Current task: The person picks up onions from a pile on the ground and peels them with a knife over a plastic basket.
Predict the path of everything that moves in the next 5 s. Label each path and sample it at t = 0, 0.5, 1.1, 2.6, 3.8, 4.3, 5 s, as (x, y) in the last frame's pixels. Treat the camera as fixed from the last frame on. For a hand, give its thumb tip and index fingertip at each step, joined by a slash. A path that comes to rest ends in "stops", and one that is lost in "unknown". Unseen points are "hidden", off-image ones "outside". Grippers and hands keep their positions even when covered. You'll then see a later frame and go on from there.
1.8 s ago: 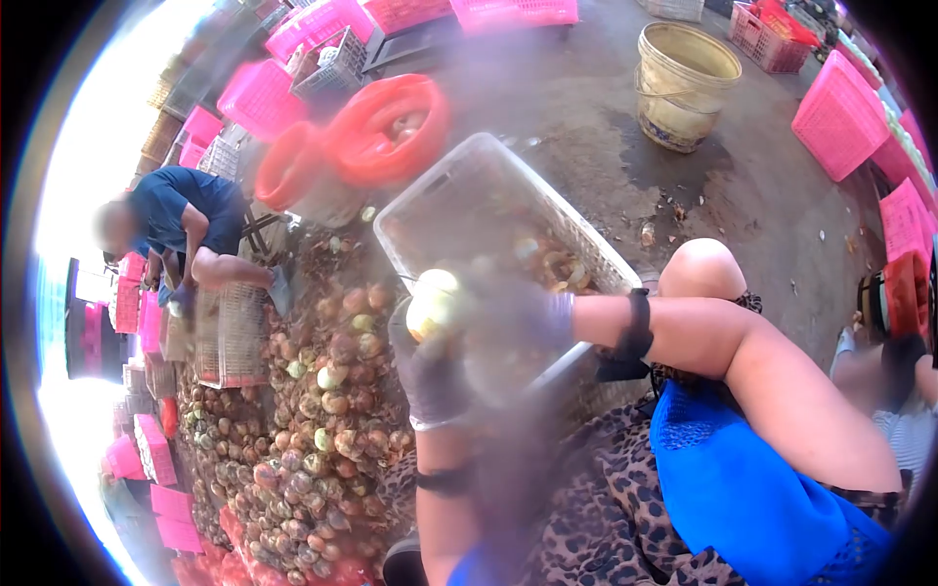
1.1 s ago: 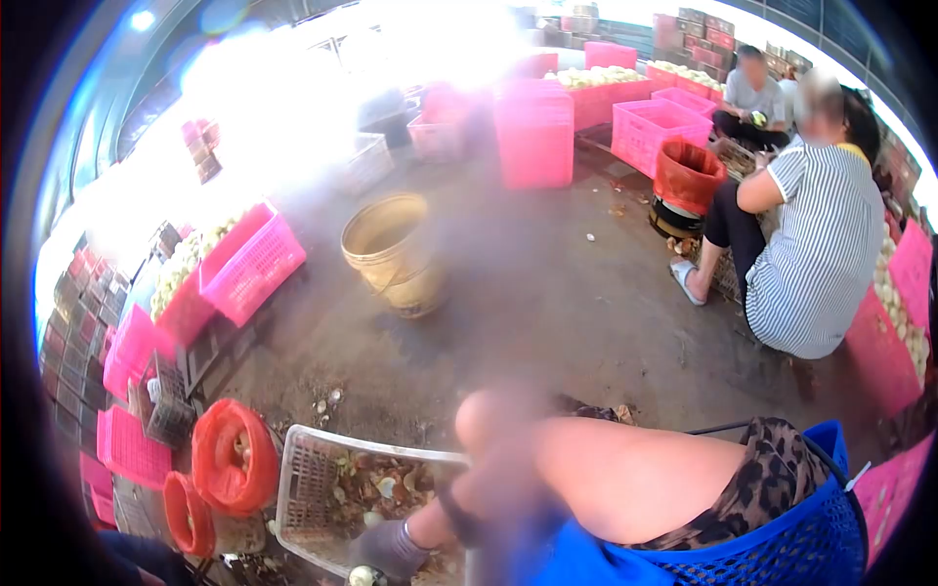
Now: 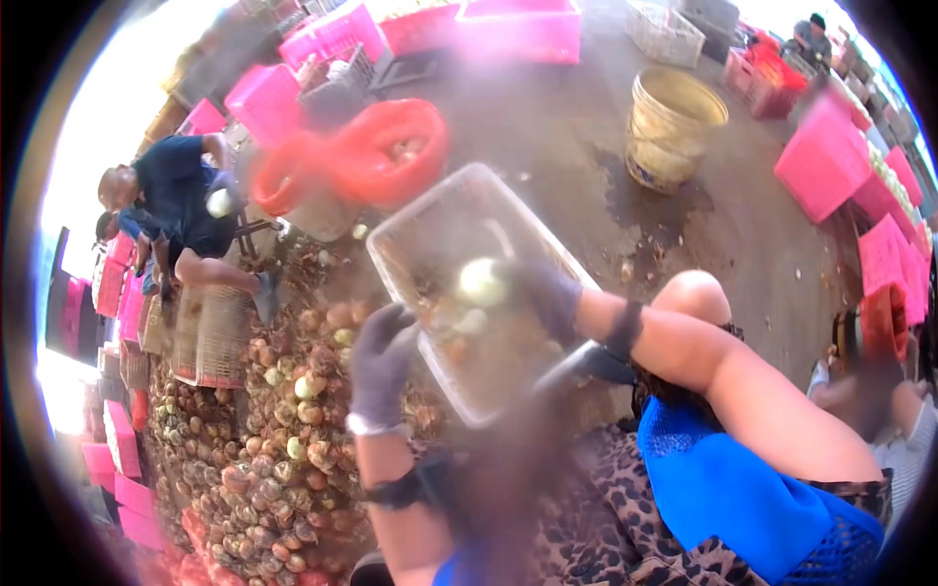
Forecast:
small paring knife: hidden (480, 232) (476, 288) hidden (450, 356) (434, 331) (438, 333)
peeled pale onion: (482, 283) (368, 178) hidden hidden hidden hidden hidden
large onion: hidden hidden hidden (393, 348) (401, 368) (399, 354) (419, 356)
left hand: (411, 333)/(399, 305) (332, 433)/(335, 434) (350, 315)/(339, 299) (392, 367)/(397, 320) (353, 373)/(421, 342) (353, 369)/(405, 318) (402, 377)/(414, 320)
right hand: (495, 269)/(484, 283) (446, 214)/(445, 221) (473, 317)/(480, 319) (453, 327)/(448, 321) (483, 344)/(486, 344) (437, 374)/(435, 356) (482, 307)/(478, 288)

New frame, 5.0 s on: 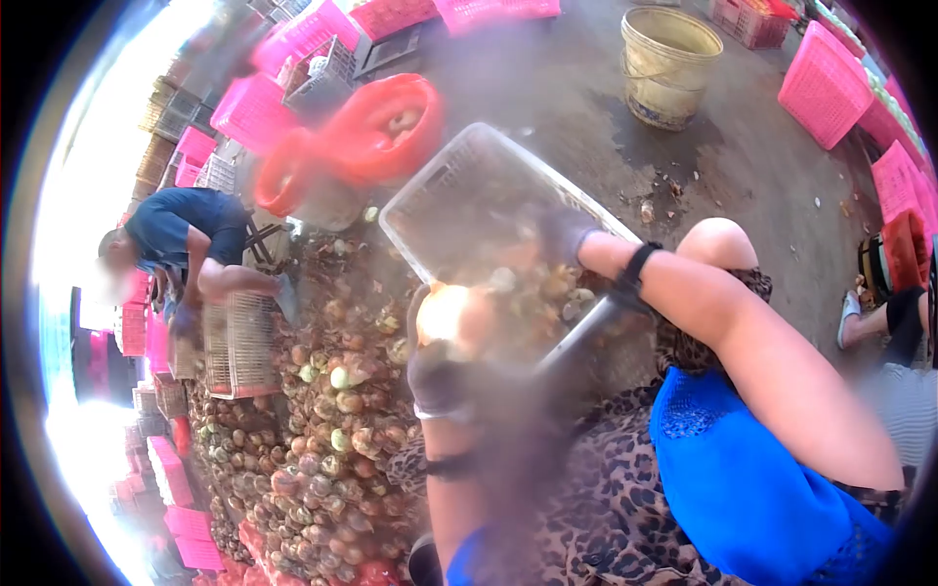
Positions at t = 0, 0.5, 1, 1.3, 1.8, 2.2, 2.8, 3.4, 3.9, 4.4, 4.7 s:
small paring knife: (464, 292) (467, 292) (471, 292) (473, 292) (469, 301) (456, 274) (464, 264) (447, 284) stops
large onion: (447, 318) (461, 293) (449, 313) (427, 299) (418, 290) (423, 291) (439, 296) (434, 304) (454, 293) (444, 301) (451, 303)
left hand: (432, 342)/(437, 283) (439, 298)/(467, 267) (440, 332)/(438, 296) (419, 324)/(434, 284) (401, 315)/(412, 273) (406, 313)/(420, 276) (428, 319)/(434, 279) (419, 341)/(431, 281) (412, 305)/(442, 274) (412, 317)/(443, 267) (423, 314)/(447, 273)
right hand: (505, 259)/(499, 241) (486, 308)/(473, 252) (549, 275)/(539, 266) (494, 324)/(479, 302) (505, 305)/(487, 276) (472, 302)/(469, 294) (470, 282)/(450, 252) (467, 306)/(445, 259) (475, 259)/(477, 277) (491, 239)/(483, 226) (478, 292)/(452, 265)

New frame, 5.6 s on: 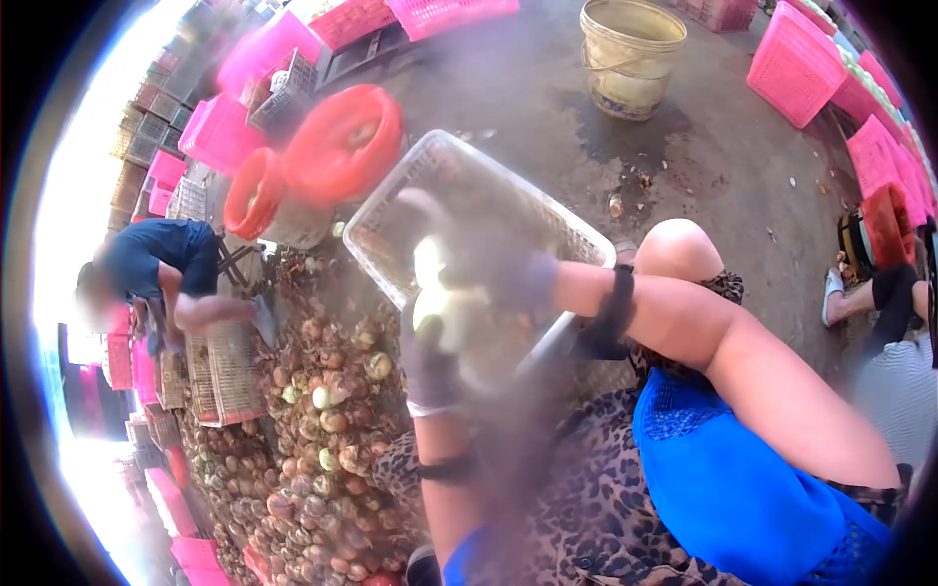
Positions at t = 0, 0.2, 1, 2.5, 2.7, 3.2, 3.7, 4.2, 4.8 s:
small paring knife: hidden hidden (460, 297) (480, 283) (466, 287) (387, 302) (436, 319) (427, 325) (431, 324)
large onion: (444, 315) (432, 314) (424, 298) hidden hidden hidden hidden hidden hidden
yellow-brown onion: hidden hidden hidden (371, 359) (369, 362) (339, 340) (376, 343) (383, 339) (402, 343)
left hand: (428, 319)/(436, 282) (409, 337)/(433, 268) (376, 310)/(426, 268) (381, 352)/(359, 355) (354, 361)/(365, 351) (325, 346)/(322, 302) (350, 371)/(370, 306) (381, 358)/(345, 307) (345, 361)/(393, 307)
right hand: (438, 275)/(434, 263) (434, 273)/(424, 262) (470, 300)/(443, 269) (489, 304)/(491, 272) (475, 311)/(473, 279) (384, 336)/(382, 312) (448, 349)/(453, 331) (464, 328)/(466, 324) (469, 328)/(468, 326)

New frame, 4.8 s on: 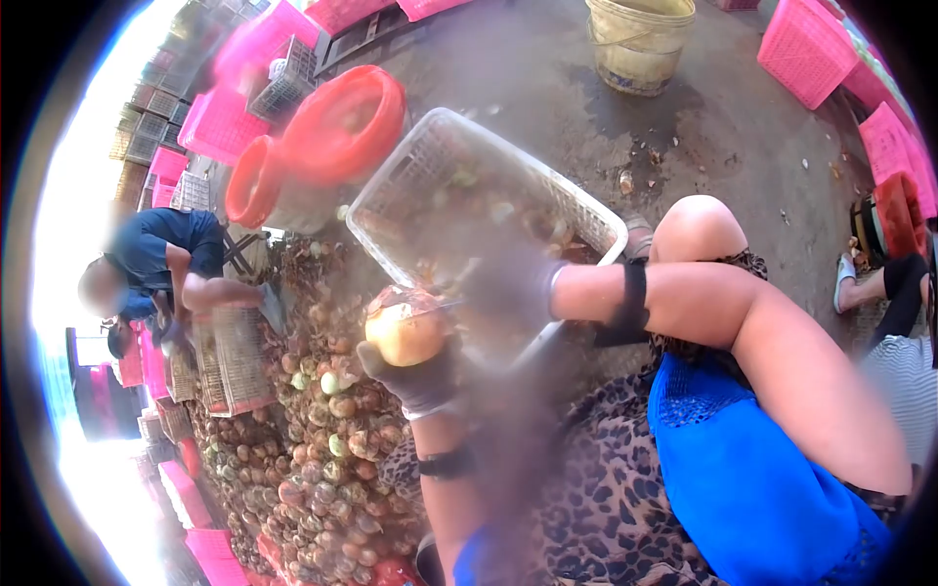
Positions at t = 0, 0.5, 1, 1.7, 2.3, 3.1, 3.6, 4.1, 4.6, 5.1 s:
small paring knife: (437, 306) hidden hidden (425, 231) hidden hidden hidden (472, 292) (438, 301) (474, 268)
yellow-brown onion: (406, 327) (441, 312) (430, 304) (436, 283) (431, 290) (438, 289) (425, 297) (448, 293) (427, 295) (423, 284)
left hand: (348, 348)/(396, 289) (385, 327)/(431, 282) (436, 326)/(416, 274) (449, 292)/(412, 260) (387, 300)/(416, 260) (394, 304)/(419, 257) (436, 319)/(406, 261) (484, 305)/(426, 268) (470, 301)/(399, 273) (451, 303)/(389, 265)
right hand: (477, 309)/(475, 308) (446, 289)/(441, 262) (489, 224)/(483, 202) (461, 292)/(445, 246) (491, 255)/(461, 231) (472, 276)/(456, 242) (484, 267)/(463, 237) (488, 270)/(454, 233) (465, 273)/(445, 246) (478, 278)/(461, 264)

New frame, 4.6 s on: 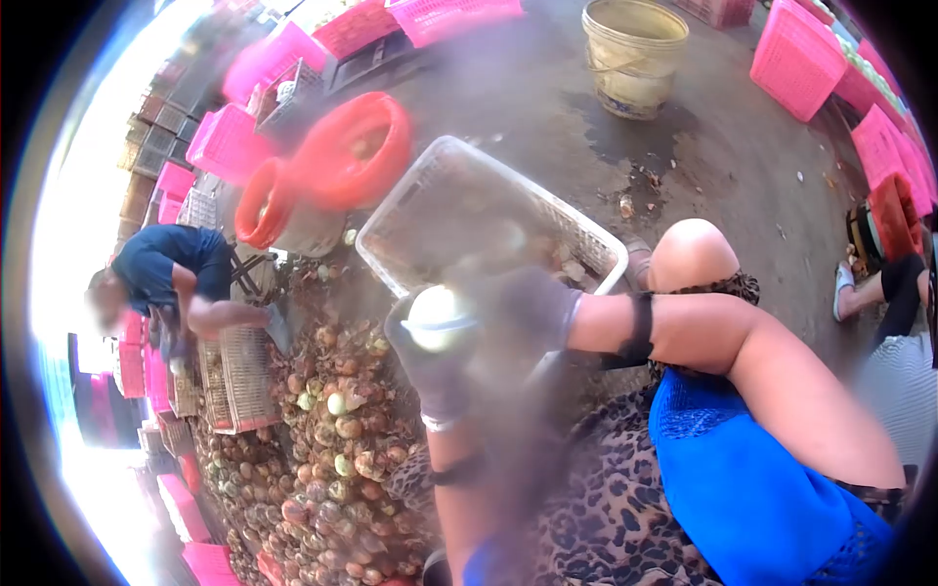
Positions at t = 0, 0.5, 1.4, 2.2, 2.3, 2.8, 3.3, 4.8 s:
small paring knife: (447, 324) (481, 293) hidden (544, 285) (539, 282) (517, 269) (476, 273) (442, 335)
left hand: (479, 324)/(412, 297) (462, 325)/(403, 289) (463, 328)/(428, 302) (359, 335)/(350, 331) (382, 327)/(370, 321) (381, 262)/(374, 260) (365, 327)/(372, 328) (402, 371)/(371, 322)
right hand: (473, 298)/(454, 272) (485, 302)/(469, 289) (541, 298)/(531, 283) (560, 296)/(548, 283) (553, 292)/(541, 281) (525, 276)/(516, 264) (485, 281)/(475, 274) (468, 347)/(477, 340)

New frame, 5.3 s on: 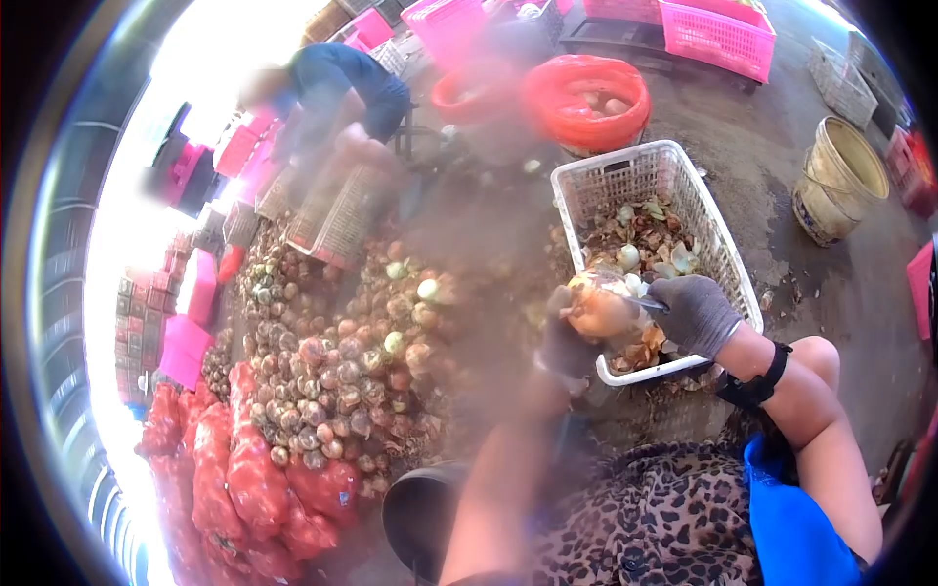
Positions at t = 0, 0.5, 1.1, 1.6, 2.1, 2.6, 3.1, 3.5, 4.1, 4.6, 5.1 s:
small paring knife: (639, 300) (637, 300) hidden hidden (624, 300) (631, 286) (624, 296) (623, 288) (621, 275) (619, 265) (629, 270)
small orange-brown onion: (601, 305) (596, 304) (635, 304) (643, 282) (634, 294) (603, 279) (597, 265) (611, 273) (633, 285) stops
left hand: (587, 288)/(598, 288) (579, 300)/(613, 276) (640, 319)/(648, 284) (620, 287)/(633, 245) (651, 314)/(636, 273) (626, 306)/(592, 248) (585, 271)/(599, 253) (619, 279)/(619, 255) (643, 304)/(638, 262) (612, 292)/(636, 270) (634, 301)/(634, 258)
right hand: (653, 305)/(656, 301) (633, 326)/(640, 326) (661, 284)/(656, 271) (655, 299)/(650, 265) (658, 317)/(658, 291) (656, 316)/(643, 288) (648, 314)/(652, 268) (633, 296)/(638, 254) (643, 265)/(636, 236) (639, 292)/(626, 260) (643, 297)/(632, 258)

